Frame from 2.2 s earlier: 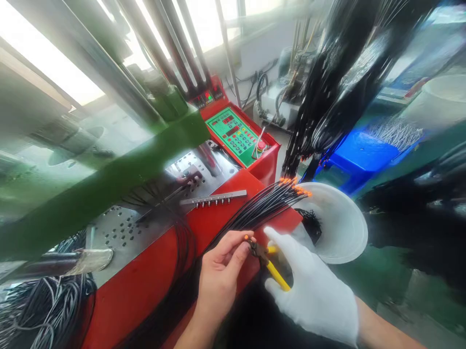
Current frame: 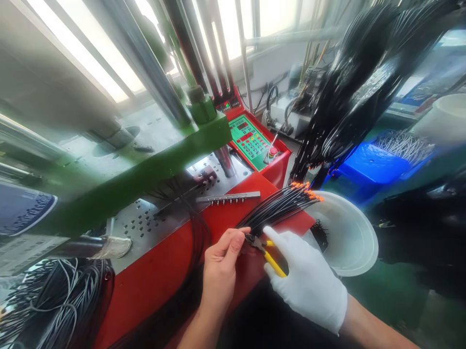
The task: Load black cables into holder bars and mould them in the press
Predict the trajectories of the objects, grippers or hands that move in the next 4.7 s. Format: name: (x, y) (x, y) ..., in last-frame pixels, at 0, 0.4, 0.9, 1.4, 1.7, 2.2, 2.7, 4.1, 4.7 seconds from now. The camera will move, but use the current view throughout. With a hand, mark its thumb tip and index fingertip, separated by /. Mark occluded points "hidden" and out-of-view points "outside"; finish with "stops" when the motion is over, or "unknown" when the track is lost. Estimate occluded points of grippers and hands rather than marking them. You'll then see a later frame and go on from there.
yellow-handled cutting pliers: (266, 253) (266, 253) (267, 253) (264, 260) (265, 254) (259, 251) (260, 249) (252, 250) (255, 249)
black cable with orange tip: (246, 236) (247, 236) (248, 236) (247, 240) (239, 239) (239, 241) (242, 240) (230, 239) (231, 235)
left hand: (241, 239)/(248, 230) (242, 240)/(249, 230) (243, 240)/(252, 231) (248, 238)/(253, 253) (230, 236)/(241, 237) (231, 238)/(242, 235) (237, 242)/(247, 235) (226, 235)/(236, 236) (231, 236)/(239, 233)
right hand: (274, 263)/(268, 230) (273, 264)/(266, 232) (274, 266)/(264, 238) (264, 283)/(265, 305) (274, 268)/(264, 236) (270, 261)/(261, 229) (272, 259)/(263, 228) (263, 259)/(256, 230) (261, 257)/(255, 235)

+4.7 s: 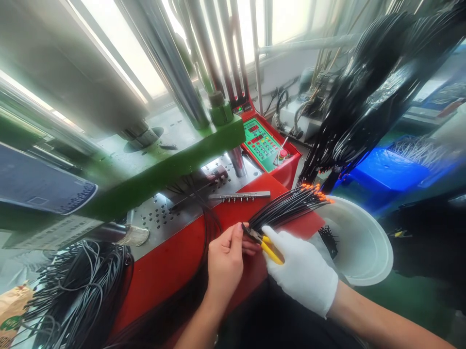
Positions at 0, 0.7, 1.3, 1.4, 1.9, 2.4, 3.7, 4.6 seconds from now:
right hand: (271, 251)/(265, 230) (270, 259)/(267, 251) (267, 253)/(261, 241) (266, 253)/(263, 256) (258, 250)/(260, 261) (267, 259)/(266, 257) (268, 249)/(261, 231) (268, 250)/(262, 227)

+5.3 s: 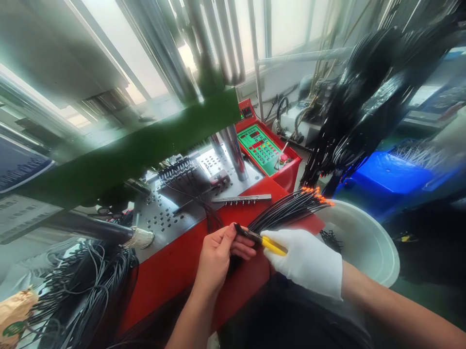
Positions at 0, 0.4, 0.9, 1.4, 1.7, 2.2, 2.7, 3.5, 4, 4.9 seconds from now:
yellow-handled cutting pliers: (264, 241) (265, 239) (264, 239) (266, 239) (267, 241) (266, 240) (265, 240) (267, 239) (267, 242) (276, 230)
black cable with orange tip: (238, 228) (246, 224) (241, 230) (242, 232) (242, 231) (244, 225) (242, 226) (240, 226) (241, 225) (250, 231)
right hand: (269, 250)/(265, 249) (266, 247)/(262, 253) (270, 249)/(264, 224) (273, 246)/(264, 224) (272, 252)/(263, 229) (269, 251)/(268, 254) (269, 252)/(269, 250) (272, 249)/(266, 229) (270, 252)/(275, 259) (269, 241)/(266, 239)

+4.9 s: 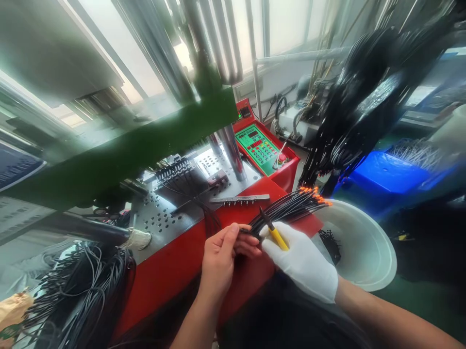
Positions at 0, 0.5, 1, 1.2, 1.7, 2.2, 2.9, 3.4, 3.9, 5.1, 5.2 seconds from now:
yellow-handled cutting pliers: (274, 231) (275, 229) (269, 234) (269, 235) (267, 236) (270, 244) (269, 237) (268, 238) (269, 237) stops
left hand: (237, 227)/(250, 227) (243, 232)/(251, 238) (247, 238)/(247, 233) (248, 238)/(247, 234) (247, 237)/(247, 235) (243, 237)/(245, 235) (246, 239)/(247, 235) (246, 241)/(249, 238) (245, 237)/(246, 234) (246, 241)/(247, 238) (247, 241)/(248, 240)
right hand: (266, 242)/(264, 240) (268, 240)/(264, 228) (276, 243)/(269, 210) (275, 245)/(270, 208) (273, 243)/(267, 212) (272, 261)/(263, 260) (276, 245)/(269, 211) (276, 243)/(267, 215) (278, 243)/(267, 213) (279, 241)/(266, 215) (279, 239)/(267, 212)

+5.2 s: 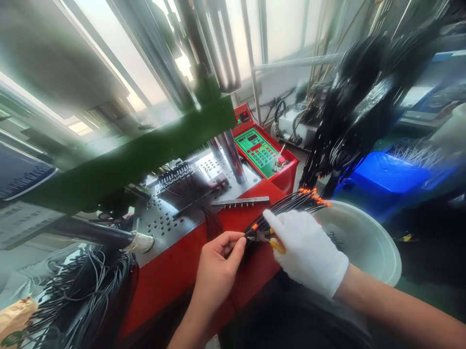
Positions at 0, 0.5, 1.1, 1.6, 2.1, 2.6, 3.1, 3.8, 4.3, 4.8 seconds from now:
yellow-handled cutting pliers: (272, 238) (272, 237) (322, 192) (279, 225) (282, 224) (343, 174) (279, 203) (259, 222) stops
black cable with orange tip: (248, 234) (248, 233) (246, 243) (259, 240) (265, 245) (286, 226) hidden hidden hidden hidden
small bunch of black cables: (210, 223) (210, 223) (210, 223) (210, 223) (210, 223) (210, 223) (210, 223) (197, 214) (171, 217) (217, 253)
left hand: (247, 241)/(249, 240) (247, 237)/(248, 243) (241, 239)/(250, 241) (256, 238)/(263, 252) (265, 248)/(268, 263) (262, 267)/(267, 267) (246, 266)/(249, 259) (187, 193)/(192, 196) (158, 197)/(167, 193) (208, 255)/(228, 245)
right hand: (279, 239)/(267, 213) (277, 238)/(265, 216) (313, 196)/(296, 196) (261, 231)/(268, 243) (264, 231)/(263, 237) (319, 179)/(318, 176) (269, 209)/(267, 194) (205, 180)/(207, 180) unknown

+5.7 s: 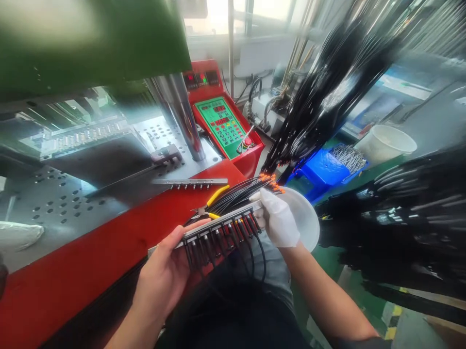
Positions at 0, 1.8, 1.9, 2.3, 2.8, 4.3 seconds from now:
metal holder bar with pins: (211, 227) (217, 215) (219, 216) (224, 217) (293, 261) (273, 280)
small bunch of black cables: (229, 260) (232, 253) (232, 254) (234, 255) (263, 249) (258, 250)
black plastic moulding runner: (226, 238) (300, 217) (294, 209) hidden hidden hidden
left hand: (184, 228)/(206, 223) (182, 225)/(202, 216) (181, 226)/(202, 217) (183, 232)/(207, 223) (260, 327)/(290, 311) (244, 295)/(248, 261)
right hand: (265, 192)/(253, 200) (313, 213)/(315, 229) (298, 208)/(300, 218) (299, 206)/(295, 212) (301, 207)/(294, 231) (303, 212)/(296, 228)

